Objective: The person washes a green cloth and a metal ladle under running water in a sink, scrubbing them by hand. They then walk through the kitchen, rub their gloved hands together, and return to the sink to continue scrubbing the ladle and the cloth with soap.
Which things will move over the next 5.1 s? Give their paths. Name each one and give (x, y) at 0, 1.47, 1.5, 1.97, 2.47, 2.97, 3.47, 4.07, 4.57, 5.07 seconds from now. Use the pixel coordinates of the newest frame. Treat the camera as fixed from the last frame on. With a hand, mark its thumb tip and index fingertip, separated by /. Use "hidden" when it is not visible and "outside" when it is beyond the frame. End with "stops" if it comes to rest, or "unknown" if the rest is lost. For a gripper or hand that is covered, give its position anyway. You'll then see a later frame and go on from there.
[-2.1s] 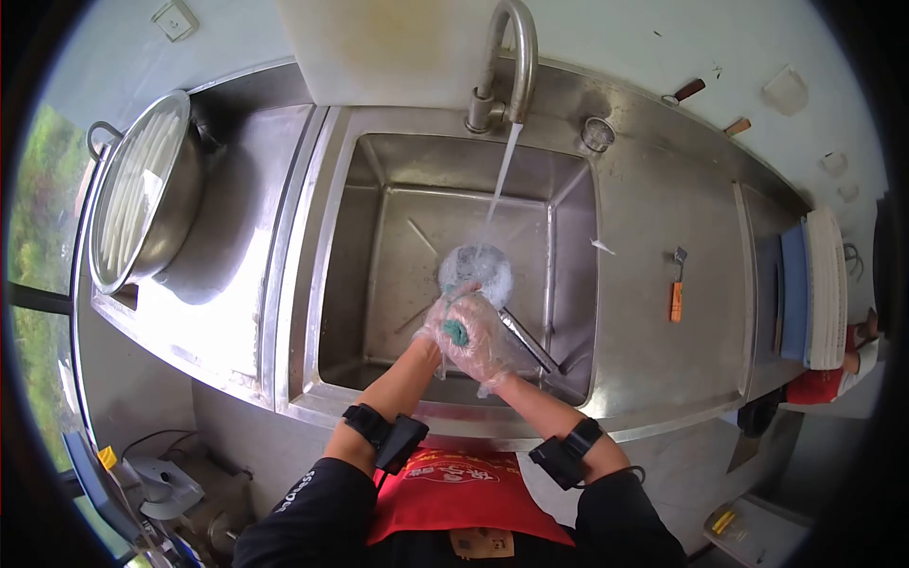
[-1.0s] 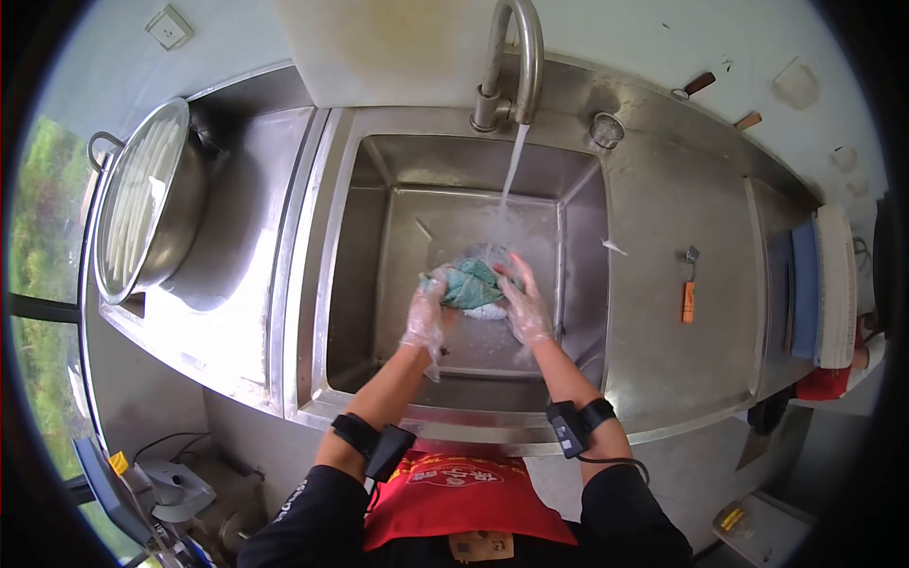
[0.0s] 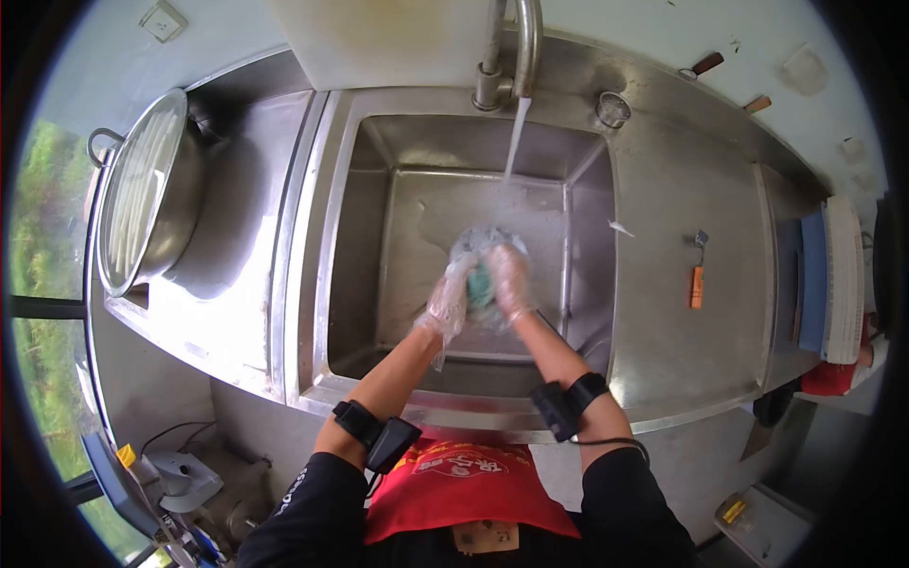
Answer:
green cloth: (480, 287) (493, 300) (493, 297) (476, 298) (496, 297) (498, 265) (475, 283) (474, 263) (456, 280) (409, 204)
left hand: (473, 265)/(484, 268) (490, 273)/(492, 272) (487, 272)/(493, 271) (479, 264)/(473, 251) (485, 259)/(493, 250) (473, 259)/(483, 253) (483, 261)/(486, 251) (461, 254)/(481, 251) (453, 279)/(465, 276) (348, 255)/(339, 244)
right hand: (482, 263)/(485, 266) (486, 256)/(496, 242) (491, 254)/(498, 239) (462, 274)/(479, 267) (490, 239)/(494, 244) (515, 256)/(512, 239) (468, 272)/(477, 267) (451, 282)/(459, 269) (443, 280)/(450, 278) (413, 208)/(419, 193)

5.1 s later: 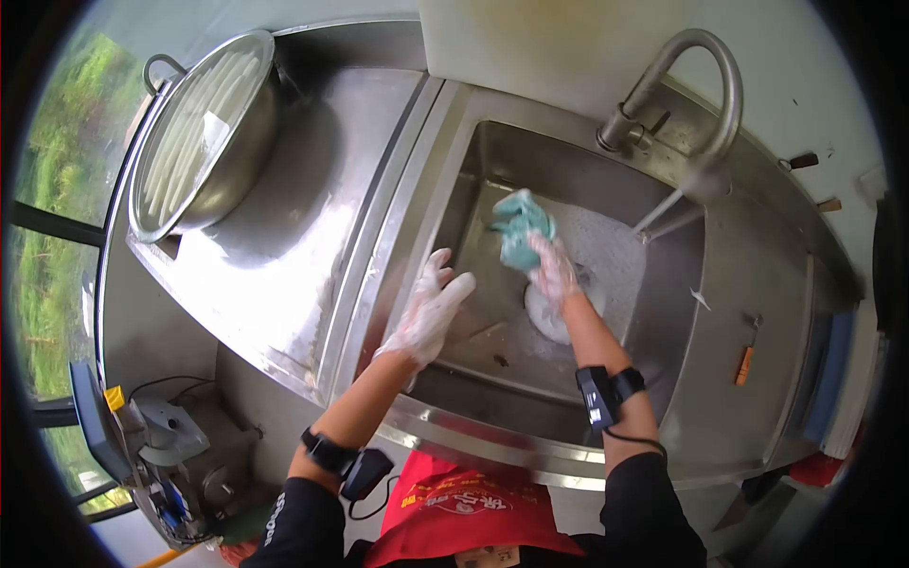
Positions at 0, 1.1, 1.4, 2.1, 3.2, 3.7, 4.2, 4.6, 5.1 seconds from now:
green cloth: (521, 230) (446, 367) (405, 361) (429, 351) (638, 338) (628, 363) (653, 274) (634, 373) (734, 336)
left hand: (469, 280)/(446, 259) (340, 324)/(350, 316) (336, 332)/(346, 322) (343, 322)/(351, 313) (501, 368)/(502, 359) (526, 385)/(523, 376) (505, 397)/(503, 389) (534, 405)/(530, 385) (552, 398)/(554, 396)
right hand: (530, 237)/(530, 221) (446, 385)/(439, 370) (418, 402)/(427, 391) (429, 377)/(429, 364) (660, 324)/(660, 323) (651, 342)/(648, 337) (649, 307)/(648, 304) (643, 367)/(642, 363) (736, 367)/(741, 350)

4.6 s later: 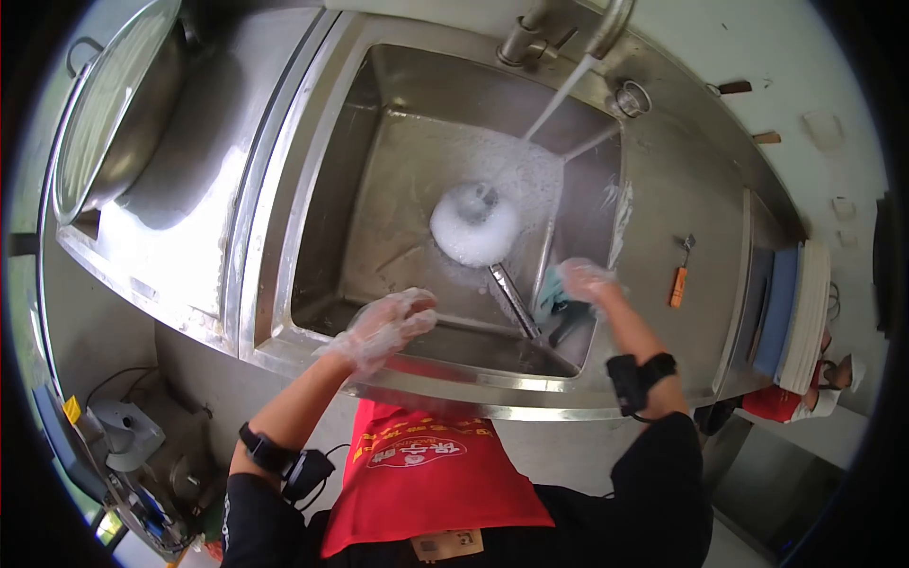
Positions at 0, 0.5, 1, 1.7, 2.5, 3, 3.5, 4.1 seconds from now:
green cloth: (554, 293) (663, 254) stops
left hand: (433, 322)/(430, 303) (470, 325)/(473, 324) (523, 330)/(529, 326) (388, 306)/(387, 307) (473, 325)/(491, 325) (400, 294)/(411, 292) (459, 235)/(448, 221) (451, 230)/(445, 218)
right hand: (563, 286)/(563, 282) (669, 286)/(673, 269) (663, 288)/(672, 271) stops

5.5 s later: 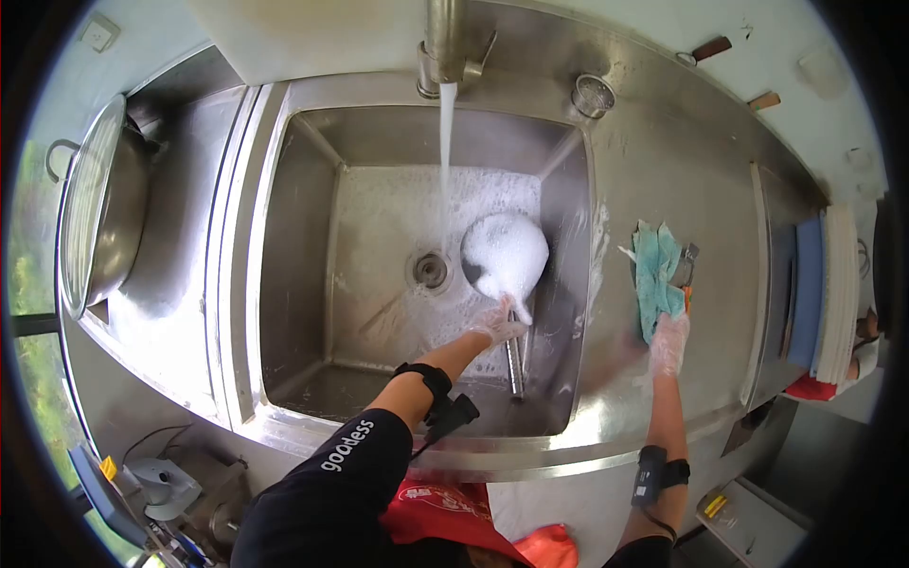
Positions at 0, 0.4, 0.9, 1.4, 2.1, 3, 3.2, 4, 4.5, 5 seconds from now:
green cloth: (656, 278) (607, 268) (540, 307) (512, 336) (506, 339) (525, 334) (524, 333) (490, 351) (488, 328) (455, 335)
metal ladle: (504, 256) (505, 254) (469, 279) (466, 331) (456, 342) stops
left hand: (516, 325)/(505, 295) (512, 308)/(490, 300) (437, 322)/(438, 307) (430, 353)/(431, 347) (449, 285)/(451, 275) (466, 317)/(462, 312) (472, 330)/(470, 324) (409, 266)/(400, 250) (456, 297)/(467, 300) (452, 315)/(461, 309)
right hand: (659, 313)/(666, 293) (646, 274)/(630, 254) (570, 295)/(552, 279) (537, 323)/(523, 305) (529, 330)/(520, 312) (551, 324)/(540, 311) (553, 321)/(541, 311) (503, 339)/(494, 332) (516, 310)/(507, 303) (451, 323)/(462, 310)

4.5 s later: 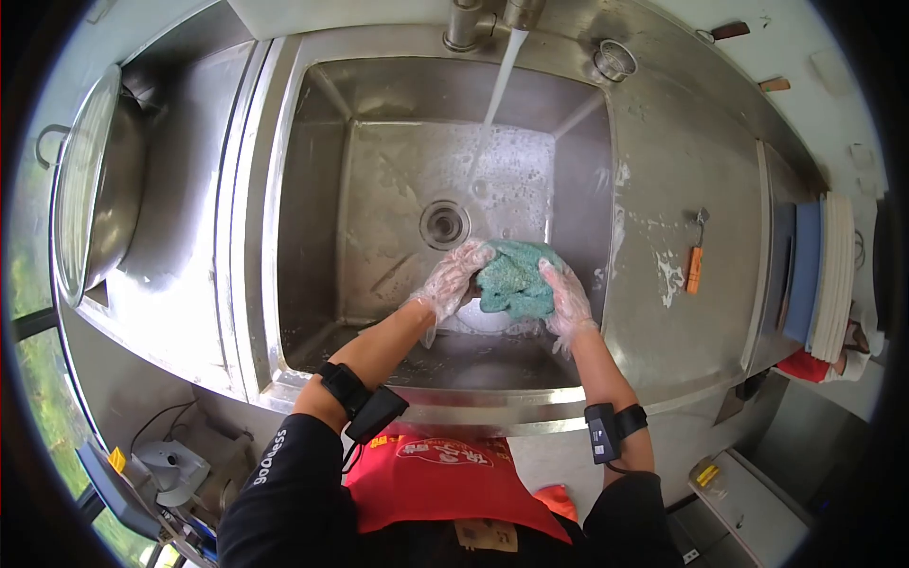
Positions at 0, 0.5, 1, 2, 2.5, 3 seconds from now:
green cloth: (517, 278) (485, 285) (480, 279) (488, 283) (505, 298) (507, 303)
left hand: (487, 247)/(495, 251) (483, 266)/(489, 260) (472, 268)/(472, 264) (433, 235)/(430, 233) (475, 276)/(472, 269) (477, 281)/(478, 270)
right hand: (546, 261)/(534, 254) (484, 273)/(492, 260) (469, 257)/(472, 254) (520, 284)/(522, 253) (542, 260)/(519, 259) (539, 268)/(518, 266)

